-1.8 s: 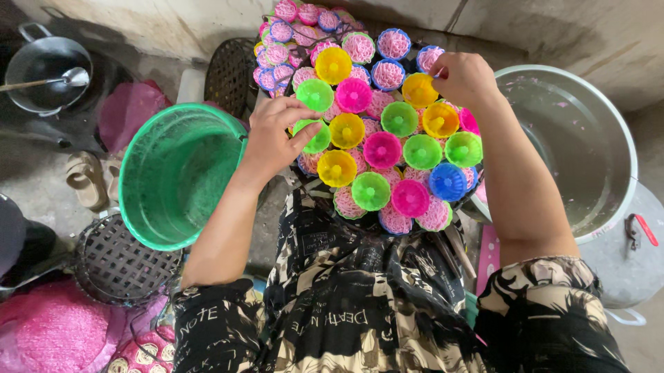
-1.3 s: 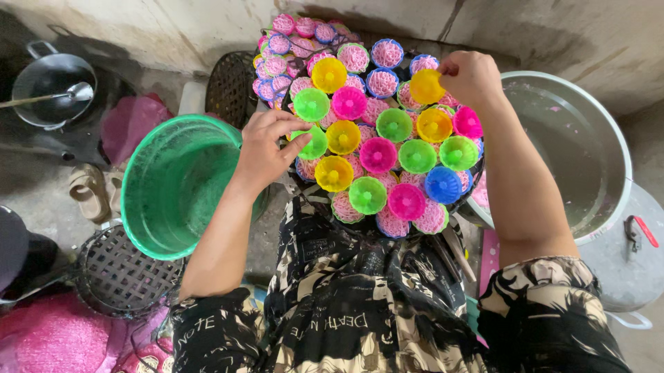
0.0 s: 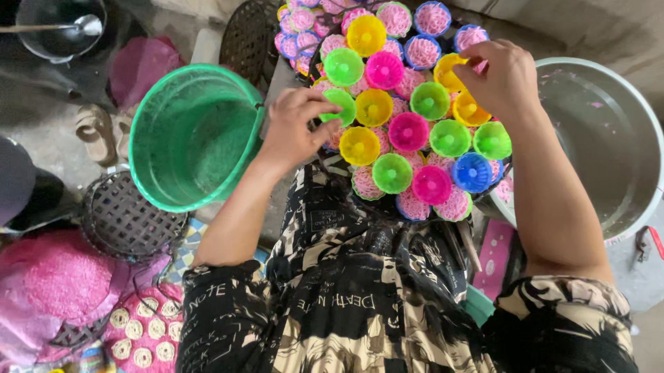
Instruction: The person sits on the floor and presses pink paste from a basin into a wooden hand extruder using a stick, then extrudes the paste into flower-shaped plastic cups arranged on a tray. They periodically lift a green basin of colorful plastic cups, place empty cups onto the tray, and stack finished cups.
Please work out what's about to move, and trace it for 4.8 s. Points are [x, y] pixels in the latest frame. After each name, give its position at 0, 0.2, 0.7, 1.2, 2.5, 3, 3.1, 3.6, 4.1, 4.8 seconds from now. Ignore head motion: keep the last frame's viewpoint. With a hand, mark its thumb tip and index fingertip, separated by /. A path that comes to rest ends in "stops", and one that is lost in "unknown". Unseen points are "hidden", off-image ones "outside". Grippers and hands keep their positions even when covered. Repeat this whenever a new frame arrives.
yellow flower-shaped plastic cup: hidden hidden hidden hidden hidden [466, 238] [466, 238] [466, 238] [476, 238] [531, 254]
left hand: [340, 127]/[337, 113] [351, 173]/[354, 150] [348, 171]/[351, 156] [346, 175]/[347, 152] [421, 219]/[417, 204] [398, 208]/[391, 202] [388, 212]/[381, 204] [366, 209]/[359, 197] [360, 206]/[352, 195] [367, 215]/[362, 201]
right hand: [462, 70]/[469, 61] [439, 115]/[445, 106] [384, 135]/[387, 128] [390, 136]/[388, 120] [510, 210]/[509, 211] [491, 215]/[485, 210] [478, 224]/[475, 221] [470, 227]/[477, 229] [476, 223]/[484, 228] [540, 248]/[542, 242]

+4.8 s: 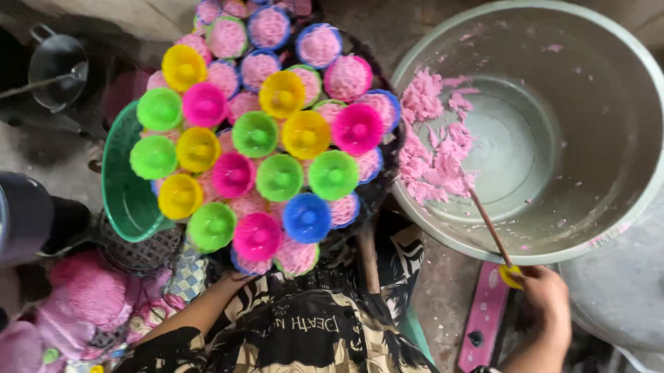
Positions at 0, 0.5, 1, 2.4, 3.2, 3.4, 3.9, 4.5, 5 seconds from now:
yellow flower-shaped plastic cup: [511, 276] [330, 90] [317, 74] [246, 113] stops
extruder barrel with dark wooden handles: hidden hidden hidden hidden [450, 345] [358, 302] [192, 214] [128, 235] [133, 235]
extruder plunger with wooden handles: [368, 257] [368, 257] [368, 257] [365, 270] outside [386, 346] [178, 222] [150, 204] [167, 213]
left hand: [277, 246]/[276, 228] [269, 250]/[271, 246] [253, 253]/[261, 252] [231, 296]/[244, 283] outside/[226, 357] outside/[252, 265] [165, 240]/[160, 217] outside outside/[8, 107]
right hand: [513, 273]/[521, 263] [319, 134]/[325, 129] [308, 104]/[313, 96] [359, 292]/[372, 303] outside outside outside/[204, 322] [242, 292]/[265, 329] [224, 289]/[250, 322]

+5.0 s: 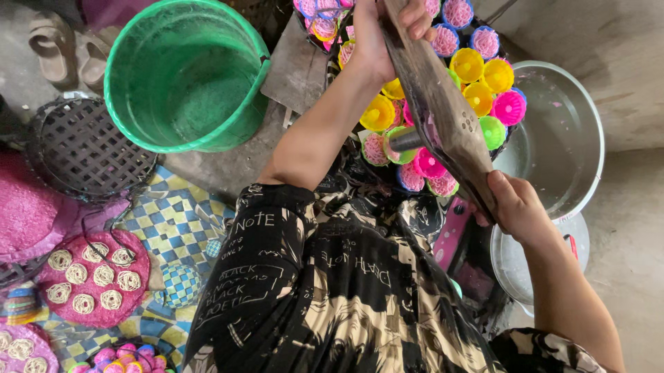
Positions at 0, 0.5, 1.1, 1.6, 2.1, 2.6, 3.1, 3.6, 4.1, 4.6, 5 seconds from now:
extruder barrel with dark wooden handles: [427, 130] [439, 130] [444, 135] [453, 133] [465, 113] [479, 196] [518, 140] [568, 133] [510, 150] [484, 173] [484, 171]
extruder plunger with wooden handles: [454, 122] [465, 128] [475, 132] [486, 133] [491, 116] [603, 226] [576, 217] [629, 183] [585, 160] [540, 171] [541, 165]
flat wooden stick: [506, 202] [506, 202] [506, 202] [506, 202] [506, 202] [506, 202] [506, 202] [506, 202] [506, 202] [554, 174] [516, 157]
left hand: outside/[399, 14] outside/[421, 11] [406, 116]/[403, 108] [395, 159]/[397, 133] [469, 125]/[456, 106] [457, 183]/[457, 178] [527, 169]/[563, 147] [570, 163]/[589, 142] [535, 161]/[553, 145] [498, 162]/[510, 150] [496, 164]/[508, 151]
right hand: [494, 173]/[474, 200] [501, 178]/[485, 199] [503, 198]/[476, 200] [505, 199]/[472, 194] [493, 166]/[486, 160] [554, 223]/[588, 211] [610, 284]/[635, 278] [473, 211]/[479, 197] [482, 229]/[493, 222] [522, 177]/[524, 178] [488, 163]/[481, 159]

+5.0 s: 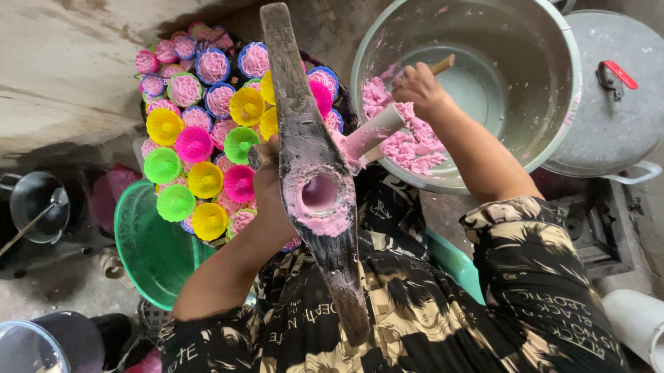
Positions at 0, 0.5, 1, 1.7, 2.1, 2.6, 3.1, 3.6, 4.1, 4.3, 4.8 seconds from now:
extruder barrel with dark wooden handles: [320, 194] [331, 199] [328, 194] [336, 182] [322, 174] [335, 180] [333, 184] [334, 189] [328, 174] [331, 179] [331, 194]
extruder plunger with wooden handles: [358, 145] [361, 144] [364, 142] [369, 141] [361, 148] [368, 143] [370, 153] [371, 156] [357, 143] [359, 141] [357, 146]
flat wooden stick: [427, 73] [431, 124] [421, 135] [436, 139] [454, 124] [414, 132] [415, 134] [417, 139] [440, 126] [433, 123] [409, 139]
left hand: [329, 173]/[325, 155] [336, 175]/[333, 156] [336, 176]/[333, 157] [345, 187]/[335, 165] [331, 178]/[319, 157] [344, 182]/[334, 162] [343, 182]/[333, 159] [342, 189]/[336, 166] [336, 177]/[324, 158] [336, 184]/[324, 166] [344, 187]/[335, 165]
right hand: [411, 100]/[403, 101] [433, 123]/[426, 120] [417, 139]/[410, 134] [437, 143]/[433, 137] [449, 125]/[455, 123] [400, 129]/[410, 132] [405, 130]/[410, 142] [410, 136]/[414, 148] [435, 125]/[440, 135] [424, 120]/[432, 122] [400, 136]/[407, 148]

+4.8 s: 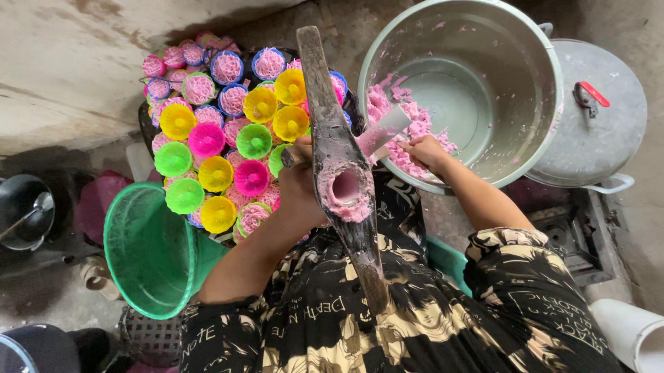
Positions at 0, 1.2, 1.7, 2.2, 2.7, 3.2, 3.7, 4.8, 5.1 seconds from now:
extruder barrel with dark wooden handles: [345, 185] [349, 152] [402, 181] [376, 158] [397, 187] [377, 142] [382, 139] [386, 120] [380, 98]
extruder plunger with wooden handles: [371, 140] [393, 173] [377, 202] [405, 189] [374, 225] [403, 188] [409, 181] [374, 169] [376, 156]
flat wooden stick: [409, 146] [558, 139] [552, 180] [550, 182] [507, 207] [485, 165] [529, 200] [484, 171] [460, 190]
left hand: [358, 179]/[350, 157] [362, 170]/[349, 144] [401, 188]/[397, 160] [363, 166]/[359, 148] [389, 188]/[389, 167] [375, 154]/[374, 131] [371, 149]/[367, 136] [377, 130]/[370, 115] [368, 118]/[367, 104]
right hand: [400, 144]/[406, 155] [577, 155]/[541, 153] [463, 189]/[457, 165] [541, 192]/[566, 170] [443, 223]/[436, 190] [472, 171]/[495, 167] [501, 203]/[529, 191] [482, 179]/[500, 166] [454, 191]/[466, 183]

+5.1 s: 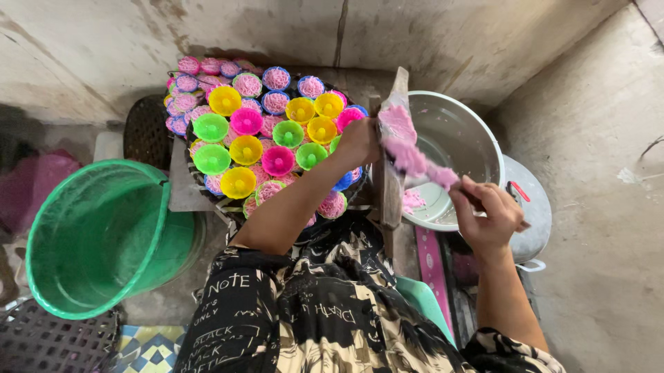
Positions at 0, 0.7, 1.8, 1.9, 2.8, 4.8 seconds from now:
extruder barrel with dark wooden handles: [395, 130] [352, 97] [238, 145] [241, 146] [290, 187] [256, 131]
extruder plunger with wooden handles: [380, 174] [380, 161] [292, 113] [284, 118] [346, 134] [278, 99]
flat wooden stick: [459, 186] [493, 172] hidden hidden hidden [359, 192]
left hand: [383, 142]/[383, 133] [365, 118]/[365, 114] [240, 158]/[234, 141] [242, 161]/[235, 145] [214, 86]/[226, 43] [128, 60]/[167, 71]
right hand: [454, 188]/[464, 181] [489, 177]/[499, 176] [282, 163]/[287, 85] [290, 174]/[276, 106] [424, 185]/[341, 212] [350, 113]/[334, 138]

